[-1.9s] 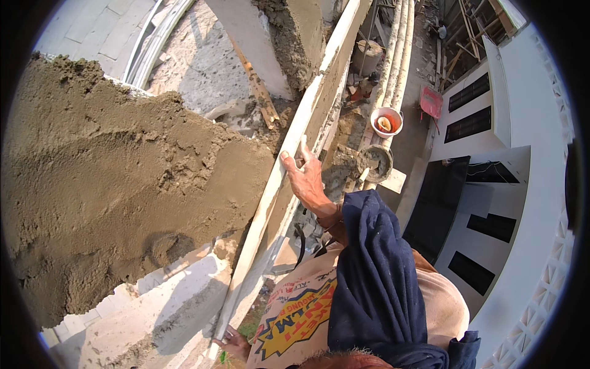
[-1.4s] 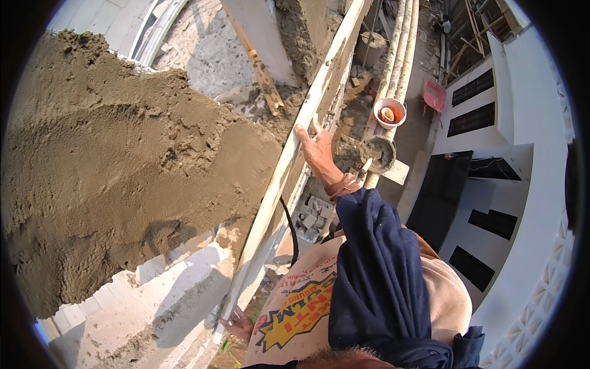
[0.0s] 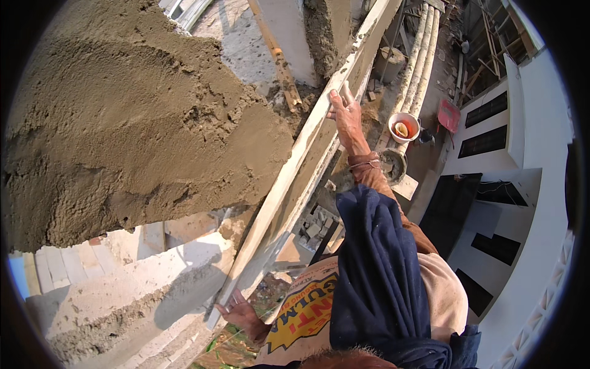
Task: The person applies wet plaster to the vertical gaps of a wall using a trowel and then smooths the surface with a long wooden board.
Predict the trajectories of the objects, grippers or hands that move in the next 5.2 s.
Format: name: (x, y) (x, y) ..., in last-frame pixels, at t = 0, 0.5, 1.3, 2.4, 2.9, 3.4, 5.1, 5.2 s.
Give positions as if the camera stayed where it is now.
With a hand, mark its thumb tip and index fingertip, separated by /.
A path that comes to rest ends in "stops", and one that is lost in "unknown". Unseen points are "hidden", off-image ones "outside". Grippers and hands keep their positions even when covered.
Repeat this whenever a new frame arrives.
long pale wooden board: (297, 159) (297, 151) (296, 162) (286, 159) (287, 137) (280, 136) (255, 142) (269, 140)
left hand: (214, 305)/(218, 293) (214, 304)/(221, 293) (213, 301)/(218, 289) (201, 323)/(202, 310) (197, 316)/(197, 299) (197, 302)/(198, 281) (177, 307)/(178, 282) (187, 299)/(190, 278)
right hand: (332, 92)/(347, 85) (335, 75)/(349, 69) (342, 79)/(355, 76) (326, 81)/(343, 72) (349, 30)/(359, 31) outside outside outside

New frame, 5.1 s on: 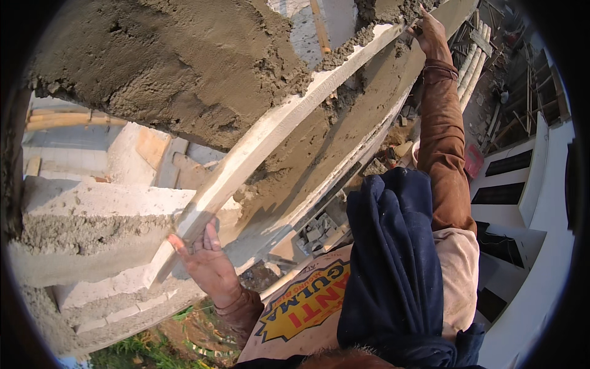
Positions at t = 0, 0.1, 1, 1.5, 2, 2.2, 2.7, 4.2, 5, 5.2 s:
long pale wooden board: (295, 111) (306, 115) (313, 156) (314, 102) (324, 70) (324, 65) (296, 77) (235, 167) (272, 244) (270, 251)
left hand: (172, 242)/(181, 223) (184, 240)/(193, 224) (185, 280)/(189, 270) (166, 276)/(164, 266) (149, 269)/(150, 254) (148, 265)/(146, 250) (146, 265)/(143, 240) (155, 266)/(159, 249) (129, 347)/(128, 331) (123, 359)/(106, 332)
right hand: (421, 14)/(416, 15) (417, 21)/(412, 20) (356, 113)/(370, 110) (397, 24)/(406, 31) (418, 0)/(414, 1) outside outside unknown

